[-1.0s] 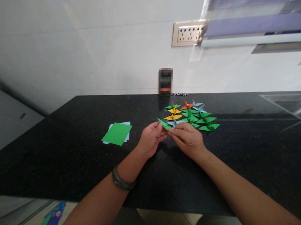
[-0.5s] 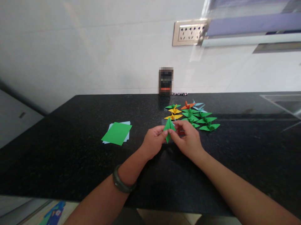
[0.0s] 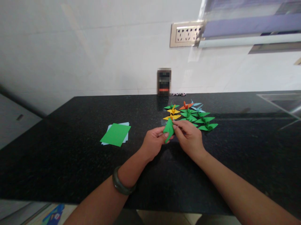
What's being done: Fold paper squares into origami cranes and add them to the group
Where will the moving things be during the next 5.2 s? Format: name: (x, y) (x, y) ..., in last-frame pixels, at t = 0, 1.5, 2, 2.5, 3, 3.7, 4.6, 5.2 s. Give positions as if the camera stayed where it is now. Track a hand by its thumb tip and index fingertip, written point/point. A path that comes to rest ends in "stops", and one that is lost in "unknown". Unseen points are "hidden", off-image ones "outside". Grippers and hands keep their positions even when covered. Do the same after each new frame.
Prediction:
partly folded green origami paper: (169, 130) (168, 130) (164, 132) (167, 131) (164, 133) (163, 133) (162, 134) (165, 130)
left hand: (172, 134)/(174, 128) (165, 129)/(170, 129) (159, 124)/(170, 125) (157, 124)/(172, 130) (161, 126)/(169, 127) (162, 125)/(173, 127) (158, 124)/(171, 127) (161, 126)/(170, 126)
right hand: (175, 127)/(172, 124) (172, 130)/(171, 130) (169, 134)/(162, 132) (171, 131)/(167, 132) (168, 136)/(163, 137) (167, 138)/(164, 136) (166, 138)/(163, 142) (167, 135)/(162, 131)

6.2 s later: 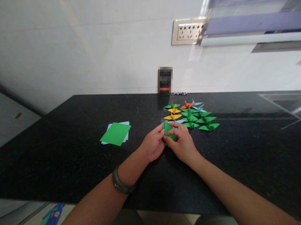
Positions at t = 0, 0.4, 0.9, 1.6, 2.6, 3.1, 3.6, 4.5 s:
partly folded green origami paper: (168, 131) (166, 133) (167, 134) (165, 133) (165, 138) (168, 134) (166, 128) (168, 130)
left hand: (168, 129)/(171, 121) (166, 129)/(172, 125) (166, 127)/(171, 127) (163, 127)/(169, 124) (166, 126)/(170, 128) (168, 131)/(167, 135) (168, 131)/(164, 124) (171, 133)/(169, 128)
right hand: (166, 136)/(165, 137) (166, 134)/(166, 140) (164, 139)/(162, 137) (167, 137)/(165, 142) (166, 133)/(169, 131) (173, 132)/(168, 130) (170, 132)/(172, 134) (171, 130)/(174, 134)

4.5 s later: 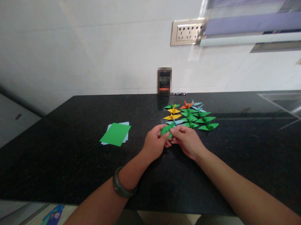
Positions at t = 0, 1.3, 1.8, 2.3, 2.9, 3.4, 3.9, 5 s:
partly folded green origami paper: (168, 131) (169, 136) (171, 136) (169, 138) (167, 140) (168, 141) (169, 140) (167, 131)
left hand: (171, 133)/(169, 128) (167, 128)/(170, 132) (171, 131)/(173, 132) (170, 133)/(170, 135) (169, 134)/(168, 136) (171, 136)/(168, 138) (171, 137)/(168, 138) (168, 132)/(168, 134)
right hand: (171, 130)/(173, 134) (169, 131)/(172, 134) (171, 129)/(172, 133) (171, 130)/(172, 133) (168, 130)/(169, 135) (165, 133)/(167, 135) (172, 126)/(169, 133) (169, 131)/(172, 127)

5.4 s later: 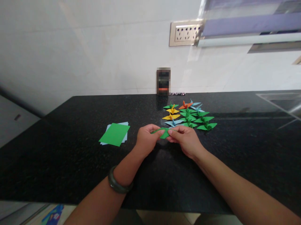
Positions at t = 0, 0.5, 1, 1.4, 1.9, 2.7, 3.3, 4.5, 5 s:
left hand: (165, 130)/(162, 131) (164, 127)/(163, 124) (167, 130)/(165, 131) (167, 131)/(167, 131) (166, 130)/(166, 132) (168, 131)/(166, 135) (163, 127)/(161, 132) (168, 130)/(167, 131) (165, 132)/(165, 133)
right hand: (167, 131)/(170, 133) (166, 132)/(169, 139) (168, 131)/(169, 133) (169, 132)/(169, 135) (168, 133)/(165, 135) (168, 132)/(169, 138) (165, 135)/(164, 139) (170, 132)/(167, 133) (168, 132)/(166, 132)

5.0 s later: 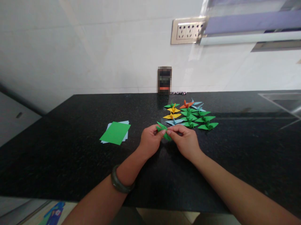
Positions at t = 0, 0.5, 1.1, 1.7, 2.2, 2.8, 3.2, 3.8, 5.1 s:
left hand: (166, 131)/(166, 132) (167, 130)/(166, 132) (167, 131)/(165, 132) (163, 130)/(161, 130) (162, 129)/(160, 130) (163, 131)/(161, 132) (164, 131)/(162, 132) (165, 133)/(161, 125) (167, 134)/(166, 135)
right hand: (168, 132)/(167, 131) (167, 133)/(166, 134) (168, 132)/(167, 135) (166, 137)/(163, 137) (166, 137)/(163, 138) (168, 137)/(164, 139) (167, 135)/(166, 140) (168, 134)/(164, 134) (170, 132)/(169, 134)

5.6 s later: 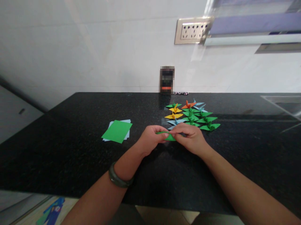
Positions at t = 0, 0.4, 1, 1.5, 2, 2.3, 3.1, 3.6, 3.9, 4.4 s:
partly folded green origami paper: (168, 136) (169, 136) (168, 135) (169, 136) (166, 135) (165, 135) (167, 131) (167, 127) stops
left hand: (170, 135)/(169, 134) (171, 133)/(169, 134) (171, 134)/(169, 134) (170, 134)/(169, 133) (168, 132)/(167, 134) (168, 131)/(167, 133) (168, 130)/(165, 134) (170, 132)/(168, 132) stops
right hand: (174, 134)/(169, 135) (175, 133)/(170, 135) (172, 133)/(170, 134) (175, 134)/(169, 135) (171, 134)/(169, 134) (170, 134)/(170, 137) (170, 130)/(171, 133) (172, 130)/(170, 130) (171, 130)/(172, 130) (172, 130)/(170, 128)

